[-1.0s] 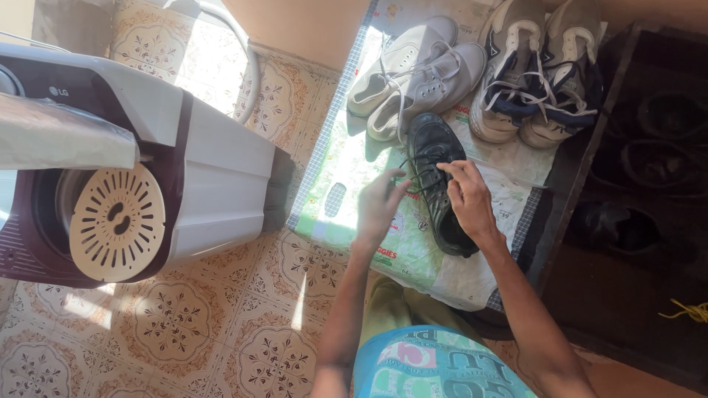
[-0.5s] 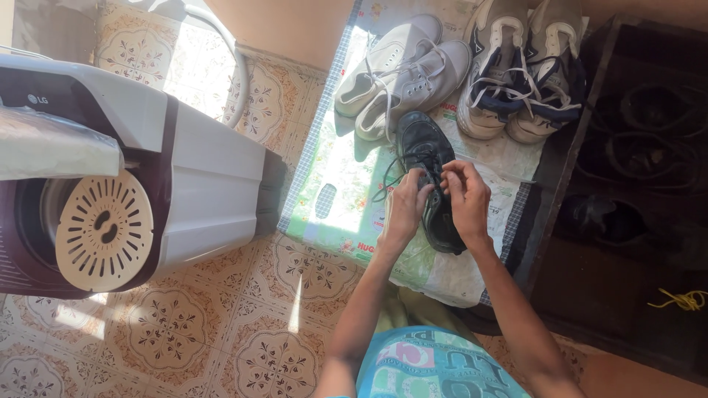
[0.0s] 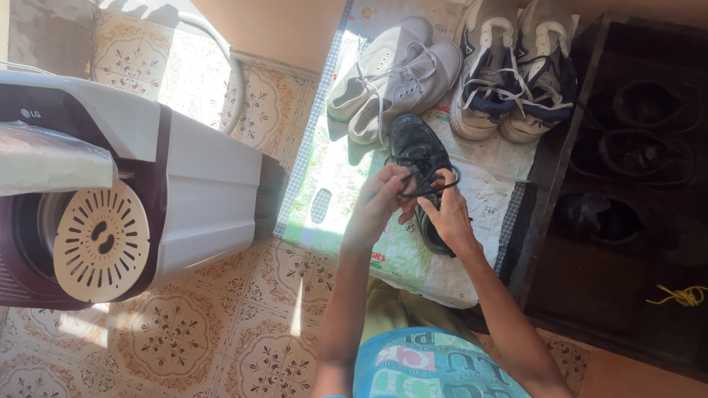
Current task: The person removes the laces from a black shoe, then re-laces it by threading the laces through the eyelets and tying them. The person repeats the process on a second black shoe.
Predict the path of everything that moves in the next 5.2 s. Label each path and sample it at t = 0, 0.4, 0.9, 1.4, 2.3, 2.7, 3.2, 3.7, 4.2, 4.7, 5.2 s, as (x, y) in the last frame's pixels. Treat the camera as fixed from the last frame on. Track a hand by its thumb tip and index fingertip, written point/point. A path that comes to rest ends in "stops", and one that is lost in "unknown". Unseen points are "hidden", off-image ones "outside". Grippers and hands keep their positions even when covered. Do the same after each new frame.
black shoe: (427, 180) (423, 182) (413, 187) (408, 194) (407, 194) (411, 193) (413, 196) stops
black shoelace: (426, 185) (249, 228) (416, 179) (397, 187) (400, 187) (408, 179) (422, 170) (345, 168) (401, 152) (387, 165) (375, 162)
left hand: (393, 177)/(404, 181) (128, 333)/(146, 330) (396, 170)/(393, 170) (382, 205)/(380, 171) (402, 181)/(401, 182) (409, 182)/(408, 183) (422, 171)/(421, 162) (250, 192)/(258, 184) (395, 170)/(402, 174) (351, 159)/(367, 167) (325, 150)/(338, 157)
right hand: (420, 201)/(440, 170) (414, 191)/(432, 162) (411, 187)/(413, 179) (433, 219)/(420, 180) (417, 185)/(412, 174) (421, 178)/(415, 175) (436, 158)/(438, 156) (426, 164)/(427, 170) (417, 170)/(419, 145) (451, 222)/(460, 213) (501, 199)/(497, 217)

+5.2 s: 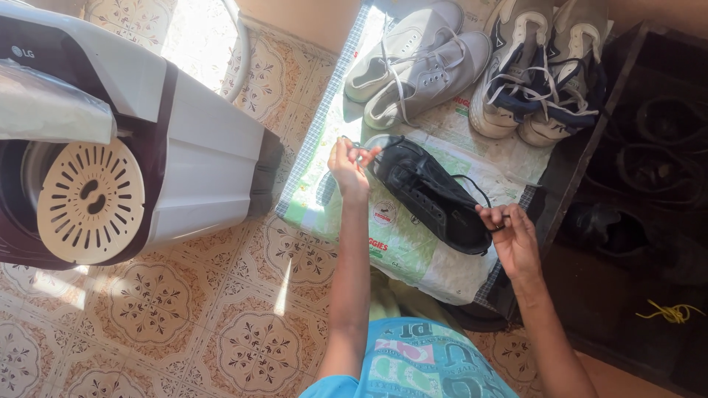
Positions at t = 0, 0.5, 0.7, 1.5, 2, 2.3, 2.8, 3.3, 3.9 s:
black shoe: (430, 195) (433, 186) (433, 186) (433, 186) (445, 184) (443, 187) (438, 188) stops
black shoelace: (389, 155) (382, 151) (389, 162) (392, 195) (410, 179) (417, 179) (412, 184) (431, 184) (434, 185)
left hand: (338, 137)/(351, 146) (349, 139)/(361, 151) (369, 163)/(380, 165) (405, 226)/(412, 205) (420, 197)/(419, 187) (424, 202)/(426, 195) (417, 215)/(429, 192) (421, 209)/(427, 190) (384, 178)/(385, 164)
right hand: (515, 206)/(508, 224) (505, 192)/(508, 183) (418, 208)/(416, 193) (416, 216)/(405, 221) (459, 224)/(457, 211) (443, 210)/(436, 203) (435, 201)/(429, 193) (469, 192)/(465, 192) (522, 188)/(523, 184)

